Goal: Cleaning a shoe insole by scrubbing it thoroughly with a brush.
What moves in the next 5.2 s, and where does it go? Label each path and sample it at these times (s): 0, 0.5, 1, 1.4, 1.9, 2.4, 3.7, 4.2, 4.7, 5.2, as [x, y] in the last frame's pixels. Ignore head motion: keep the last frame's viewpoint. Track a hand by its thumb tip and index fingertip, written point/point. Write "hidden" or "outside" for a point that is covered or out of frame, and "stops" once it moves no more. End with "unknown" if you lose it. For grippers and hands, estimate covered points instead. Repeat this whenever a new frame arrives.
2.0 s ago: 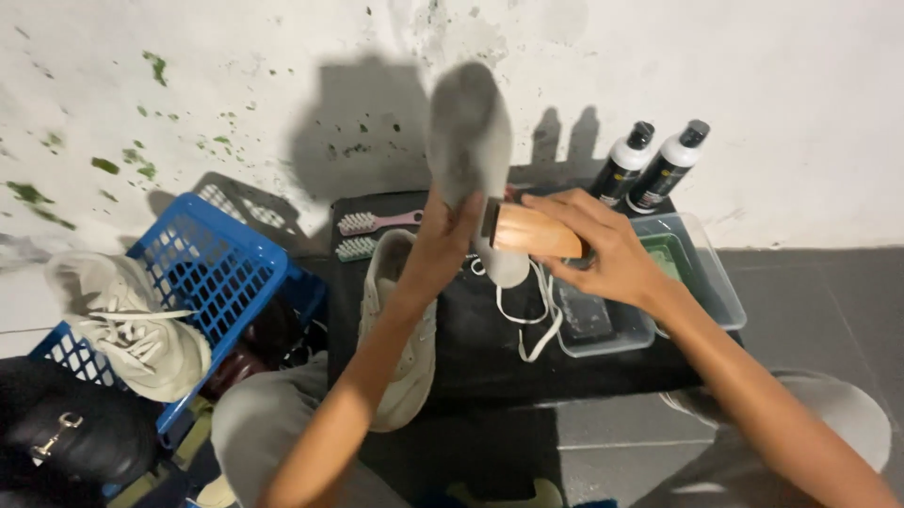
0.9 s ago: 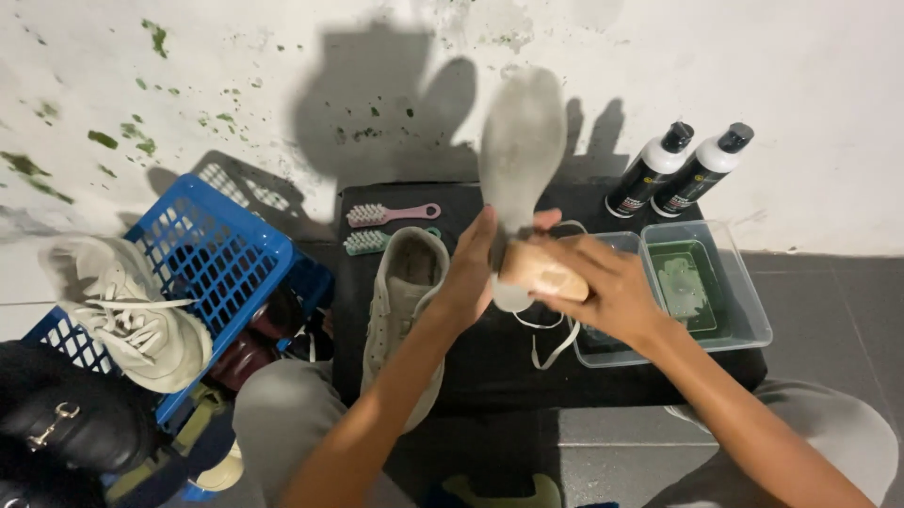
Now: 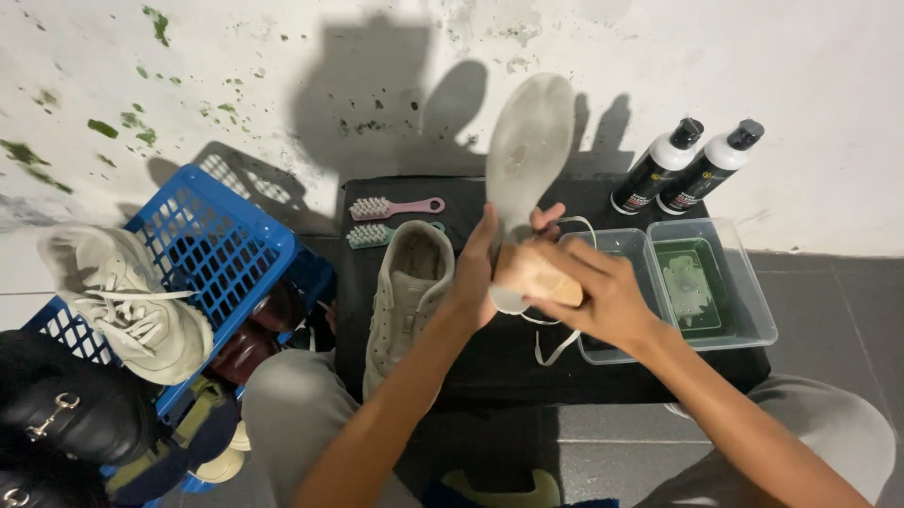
grey shoe insole: [520, 189] [544, 201] [524, 225] [520, 225] [483, 189] [499, 199] [467, 181] [480, 190] [521, 204] [521, 203]
wooden scrub brush: [538, 275] [551, 253] [546, 284] [549, 265] [544, 287] [537, 285] [633, 212] [531, 296] [561, 254] [557, 257]
left hand: [485, 197]/[541, 211] [518, 195]/[552, 216] [484, 203]/[529, 215] [486, 210]/[550, 219] [443, 186]/[511, 202] [457, 194]/[522, 213] [424, 184]/[492, 187] [435, 200]/[514, 214] [476, 194]/[548, 201] [479, 198]/[546, 215]
right hand: [531, 295]/[535, 250] [538, 277]/[549, 222] [543, 308]/[532, 263] [535, 292]/[536, 240] [536, 313]/[534, 268] [529, 309]/[524, 262] [609, 232]/[638, 179] [524, 317]/[523, 276] [542, 284]/[547, 240] [546, 281]/[549, 233]

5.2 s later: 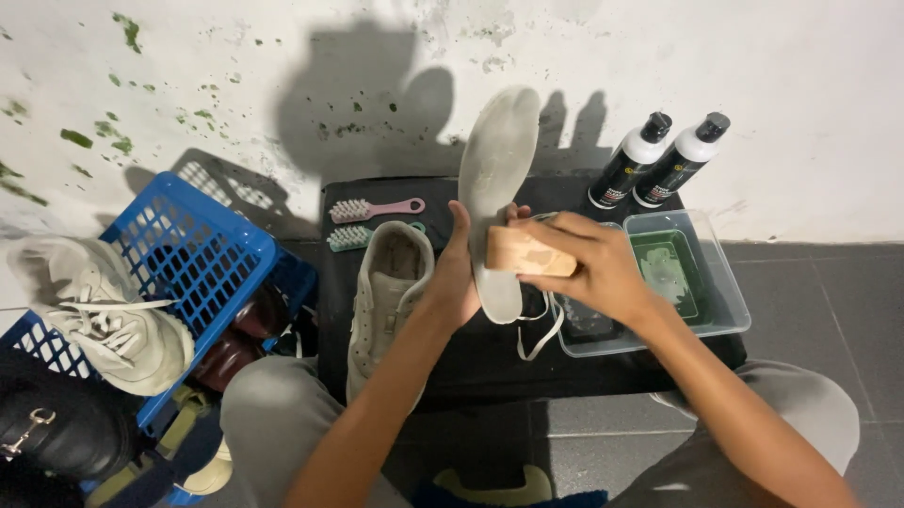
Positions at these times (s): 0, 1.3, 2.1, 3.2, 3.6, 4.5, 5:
grey shoe insole: [493, 200] [500, 209] [488, 194] [478, 197] [480, 203] [463, 190] [454, 185]
wooden scrub brush: [530, 253] [534, 282] [538, 257] [530, 261] [511, 288] [517, 303] [505, 291]
left hand: [451, 197]/[518, 212] [454, 204]/[515, 220] [445, 197]/[520, 210] [438, 192]/[507, 211] [440, 200]/[506, 218] [421, 190]/[485, 196] [416, 184]/[479, 204]
right hand: [520, 277]/[521, 229] [527, 308]/[511, 260] [528, 283]/[524, 236] [515, 292]/[514, 246] [504, 310]/[497, 267] [509, 329]/[496, 284] [502, 318]/[494, 276]

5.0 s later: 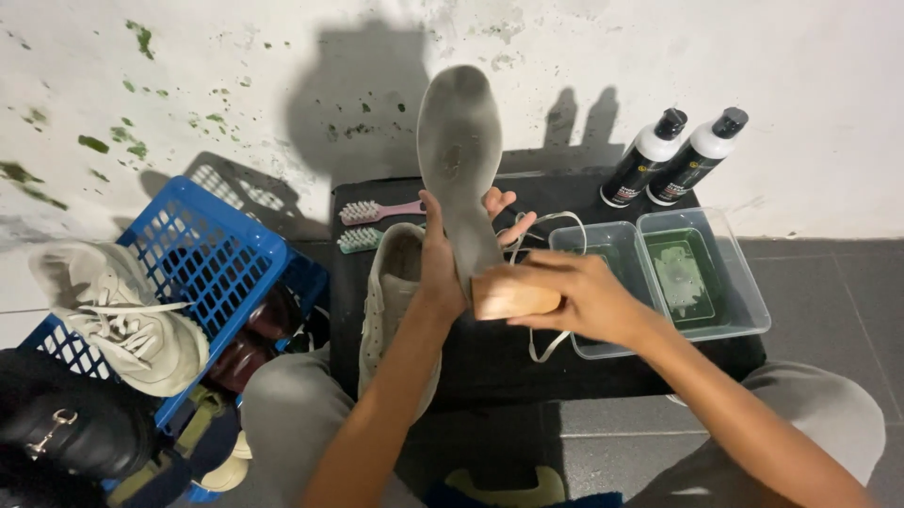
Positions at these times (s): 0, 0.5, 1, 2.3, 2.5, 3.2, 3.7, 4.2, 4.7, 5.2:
grey shoe insole: [462, 188] [467, 188] [476, 194] [455, 196] [451, 203] [461, 197] [483, 199] [472, 194] [479, 195] [485, 190]
wooden scrub brush: [514, 295] [529, 273] [523, 273] [520, 279] [527, 295] [526, 296] [536, 264] [519, 295] [531, 277] [534, 280]
left hand: [423, 187]/[487, 206] [419, 187]/[486, 205] [449, 196]/[522, 209] [419, 204]/[477, 216] [414, 204]/[471, 213] [422, 190]/[485, 213] [441, 199]/[511, 220] [426, 193]/[500, 213] [435, 194]/[514, 205] [440, 193]/[513, 219]
right hand: [511, 322]/[502, 279] [519, 300]/[516, 259] [520, 298]/[520, 257] [515, 302]/[517, 260] [524, 317]/[517, 277] [521, 324]/[514, 279] [529, 289]/[532, 250] [513, 317]/[510, 277] [521, 305]/[518, 259] [518, 312]/[513, 266]

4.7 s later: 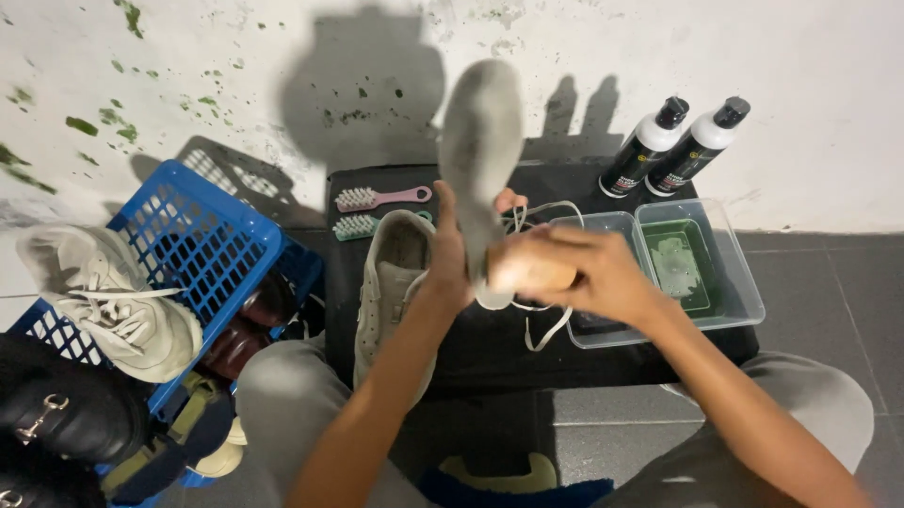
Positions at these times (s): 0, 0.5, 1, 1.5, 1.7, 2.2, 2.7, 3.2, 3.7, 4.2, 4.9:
grey shoe insole: [477, 183] [484, 179] [470, 182] [480, 191] [487, 195] [498, 199] [498, 203] [500, 201] [487, 197] stops
wooden scrub brush: [530, 267] [533, 270] [521, 296] [545, 263] [612, 218] [704, 224] [681, 239] [678, 242] [674, 245] [672, 244] [680, 234]
left hand: [433, 182]/[513, 195] [439, 180]/[512, 208] [433, 180]/[498, 209] [437, 184]/[505, 204] [448, 187]/[513, 195] [456, 186]/[523, 205] [457, 187]/[513, 222] [453, 182]/[515, 216] [445, 184]/[502, 219] [440, 181]/[494, 215] [443, 183]/[500, 209]
right hand: [519, 295]/[516, 248] [515, 301]/[512, 255] [522, 313]/[514, 283] [536, 287]/[538, 245] [589, 246]/[601, 199] [696, 250]/[708, 216] [686, 259]/[686, 225] [676, 257]/[682, 228] [665, 266]/[672, 231] [664, 266]/[673, 231] [678, 252]/[687, 223]

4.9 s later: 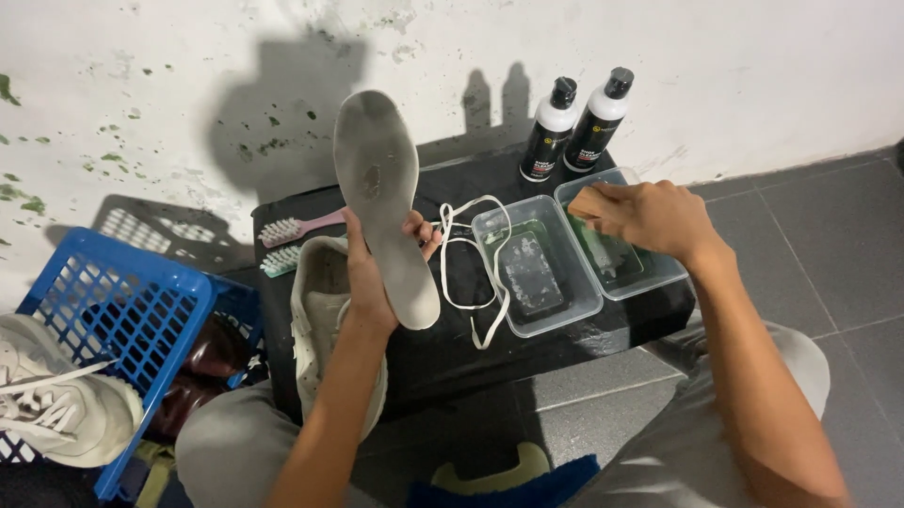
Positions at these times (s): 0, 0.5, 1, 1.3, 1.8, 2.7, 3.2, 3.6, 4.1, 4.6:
wooden scrub brush: [596, 207] [593, 202] [591, 201] [592, 198] [588, 199] [591, 197] [596, 191] [499, 251] [448, 254] [426, 282]
left hand: [342, 203]/[406, 218] [340, 203]/[404, 215] [339, 201]/[405, 219] [339, 203]/[404, 218] [339, 202]/[406, 214] [342, 201]/[410, 214] [342, 199]/[407, 217] [356, 203]/[426, 209] [339, 218]/[413, 200] [328, 212]/[400, 193]
right hand: [596, 225]/[601, 194] [588, 224]/[597, 191] [589, 224]/[594, 187] [591, 220]/[598, 186] [585, 223]/[592, 189] [584, 220]/[592, 188] [593, 214]/[598, 178] [493, 280]/[493, 237] [442, 278]/[437, 228] [421, 297]/[409, 254]

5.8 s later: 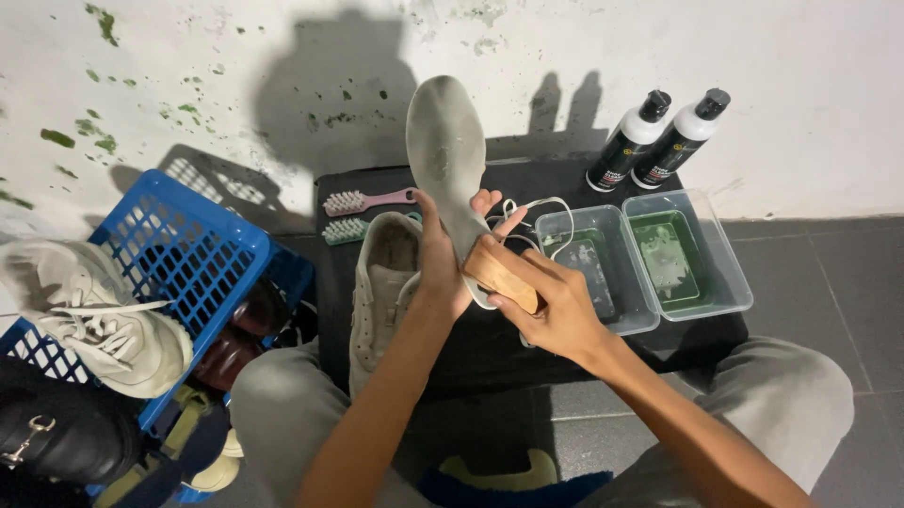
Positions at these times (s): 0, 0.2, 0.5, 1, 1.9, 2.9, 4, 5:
grey shoe insole: [453, 190] [433, 182] [441, 174] [431, 167] [442, 172] [438, 182] [491, 186] [486, 184]
wooden scrub brush: [500, 275] [504, 281] [519, 247] [523, 262] [519, 264] [511, 288] [525, 221] [518, 214]
left hand: [416, 191]/[487, 188] [399, 189]/[461, 182] [400, 189]/[472, 188] [387, 180]/[456, 188] [399, 183]/[461, 202] [398, 188]/[456, 204] [450, 198]/[509, 231] [448, 187]/[498, 234]
right hand: [492, 294]/[485, 246] [498, 303]/[493, 256] [514, 274]/[515, 225] [519, 285]/[515, 246] [507, 285]/[508, 243] [503, 314]/[503, 278] [519, 243]/[520, 195] [509, 238]/[520, 195]

